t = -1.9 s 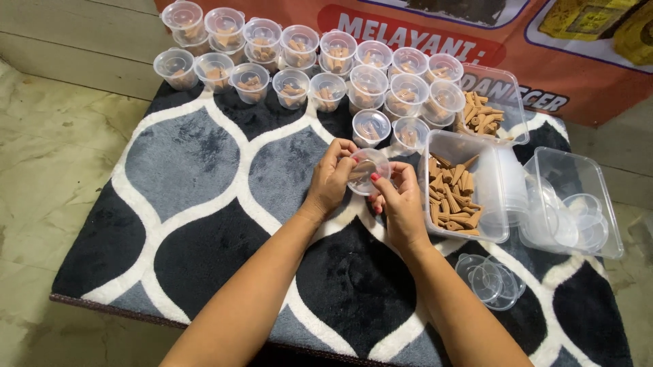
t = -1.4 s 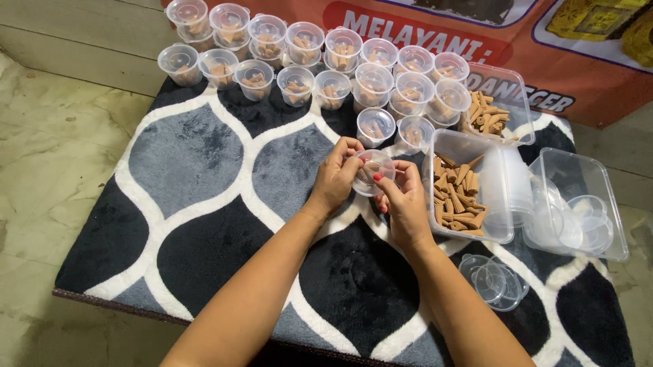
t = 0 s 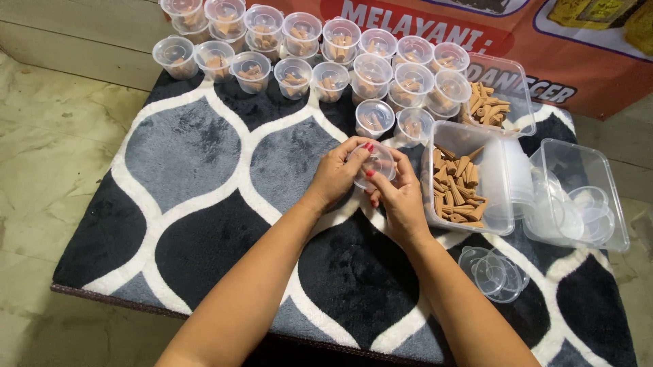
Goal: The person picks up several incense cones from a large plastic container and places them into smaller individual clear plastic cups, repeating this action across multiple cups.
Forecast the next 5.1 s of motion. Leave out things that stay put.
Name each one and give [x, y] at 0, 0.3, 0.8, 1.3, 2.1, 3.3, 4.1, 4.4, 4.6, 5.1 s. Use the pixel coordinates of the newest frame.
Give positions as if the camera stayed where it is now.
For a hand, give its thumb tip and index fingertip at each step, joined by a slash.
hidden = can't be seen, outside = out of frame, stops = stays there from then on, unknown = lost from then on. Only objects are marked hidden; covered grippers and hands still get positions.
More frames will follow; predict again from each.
lidded clear plastic cup of incense cones: [373, 166] [382, 159] [374, 169] [386, 161] [381, 161] [374, 171] [374, 159] [367, 150] [324, 111] [333, 72]
left hand: [370, 149]/[381, 143] [381, 176]/[375, 139] [376, 149]/[375, 147] [372, 168]/[365, 146] [365, 164]/[355, 143] [370, 156]/[373, 149] [375, 184]/[365, 124] [374, 180]/[353, 124] [340, 126]/[298, 99] [344, 91]/[305, 62]
right hand: [369, 170]/[379, 149] [396, 156]/[393, 145] [359, 174]/[384, 145] [402, 156]/[391, 141] [388, 155]/[391, 147] [370, 166]/[378, 156] [387, 159]/[387, 161] [385, 157]/[382, 158] [377, 162]/[374, 162] [369, 169]/[366, 166]

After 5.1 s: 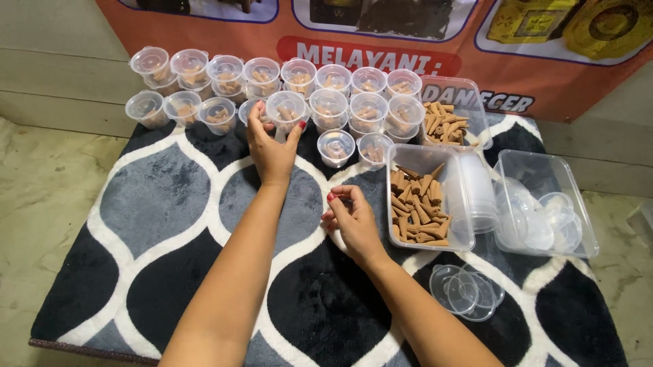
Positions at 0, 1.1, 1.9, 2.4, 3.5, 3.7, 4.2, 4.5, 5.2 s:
lidded clear plastic cup of incense cones: [336, 148] [336, 147] [244, 103] [252, 103] stops
lidded clear plastic cup of incense cones: [374, 151] [374, 151] [374, 151] [374, 151] [363, 141] [346, 127] [203, 98] [210, 103] [207, 101]
left hand: [301, 125]/[260, 104] [342, 173]/[324, 145] [258, 119]/[233, 125] [252, 125]/[241, 122] [351, 150]/[353, 144] [333, 142]/[335, 135] [207, 115]/[204, 115] [215, 119]/[211, 112] [250, 127]/[229, 104]
right hand: [331, 196]/[330, 193] [325, 201]/[326, 197] [323, 204]/[326, 199] [325, 204]/[326, 202] [324, 203]/[323, 201] stops

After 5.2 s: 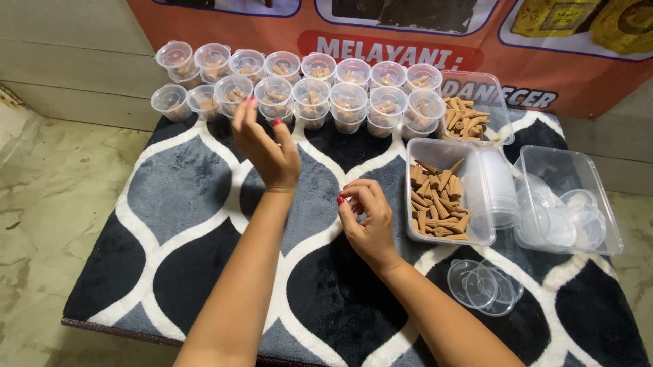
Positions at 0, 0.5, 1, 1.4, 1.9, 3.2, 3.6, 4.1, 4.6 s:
small clear plastic cup: hidden hidden hidden [505, 218] [524, 249] [369, 171] [379, 180] [382, 187] [377, 179]
brown incense cone: hidden hidden hidden hidden hidden hidden [424, 164] [379, 199] [372, 191]
left hand: [274, 122]/[255, 99] [350, 181]/[356, 178] [349, 177]/[359, 185] [348, 176]/[360, 185] [359, 183]/[358, 170] [377, 195]/[352, 155] [385, 204]/[365, 162] [387, 215]/[376, 169] [381, 204]/[364, 163]
right hand: [341, 198]/[341, 197] [356, 204]/[348, 205] [526, 239]/[512, 224] [511, 212]/[510, 222] [560, 251]/[549, 238] [423, 205]/[422, 199] [441, 179]/[431, 173] [389, 197]/[387, 201] [438, 201]/[425, 205]

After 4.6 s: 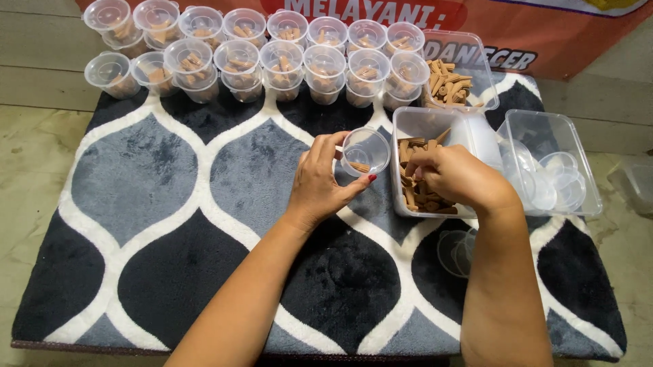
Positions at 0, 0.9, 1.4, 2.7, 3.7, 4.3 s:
right hand: [427, 173]/[413, 177] [416, 174]/[408, 174] [420, 173]/[416, 174] [414, 152]/[406, 156] [437, 146]/[429, 151] [375, 155]/[375, 163]

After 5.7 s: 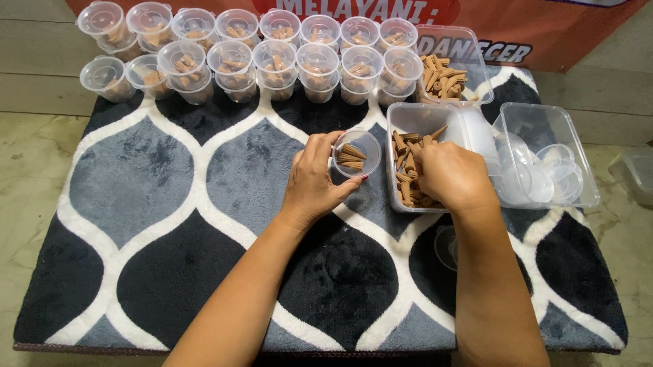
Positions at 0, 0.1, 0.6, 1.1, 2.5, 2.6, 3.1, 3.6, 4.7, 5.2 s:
small clear plastic cup: [356, 154] [355, 154] [356, 155] [357, 155] [356, 155] [356, 155] [356, 155] [356, 156] [344, 150] [315, 136]
round clear plastic lid: hidden hidden hidden hidden hidden hidden hidden hidden [448, 250] [316, 116]
brown incense cone: hidden hidden hidden hidden hidden hidden [415, 151] [354, 144] [340, 144] hidden
left hand: [363, 183]/[345, 132] [362, 183]/[344, 133] [361, 184]/[345, 134] [361, 184]/[345, 134] [361, 184]/[343, 133] [361, 184]/[343, 133] [361, 185]/[343, 134] [363, 183]/[346, 133] [351, 173]/[333, 130] [318, 153]/[297, 118]
right hand: [427, 176]/[427, 172] [421, 178]/[419, 176] [403, 188]/[401, 184] [416, 143]/[409, 134] [405, 181]/[394, 167] [404, 181]/[396, 171] [408, 166]/[414, 160] [372, 148]/[373, 152] [436, 271]/[449, 249] [301, 141]/[318, 120]

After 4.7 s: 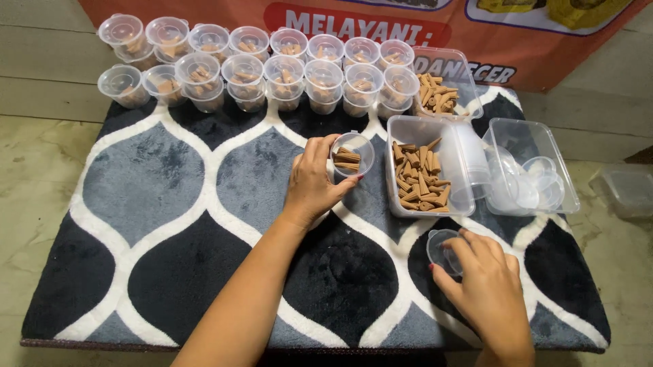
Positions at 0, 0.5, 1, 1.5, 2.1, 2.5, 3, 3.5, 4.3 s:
small clear plastic cup: [351, 156] [324, 143] [324, 146] [318, 150] [325, 153] [327, 156] [318, 143] [320, 133] [329, 153]
round clear plastic lid: [446, 251] [328, 124] [324, 134] [316, 141] [325, 149] [327, 152] [318, 139] [321, 129] [332, 149]
left hand: [357, 178]/[341, 138] [325, 159]/[308, 126] [322, 163]/[314, 126] [313, 139]/[309, 129] [325, 141]/[320, 130] [325, 143]/[321, 134] [311, 133]/[305, 129] [313, 138]/[304, 118] [335, 164]/[315, 130]
right hand: [435, 271]/[446, 250] [314, 146]/[330, 127] [315, 158]/[326, 142] [308, 165]/[315, 144] [328, 144]/[331, 135] [328, 146]/[334, 138] [343, 147]/[334, 137] [338, 143]/[345, 142] [344, 145]/[350, 138]

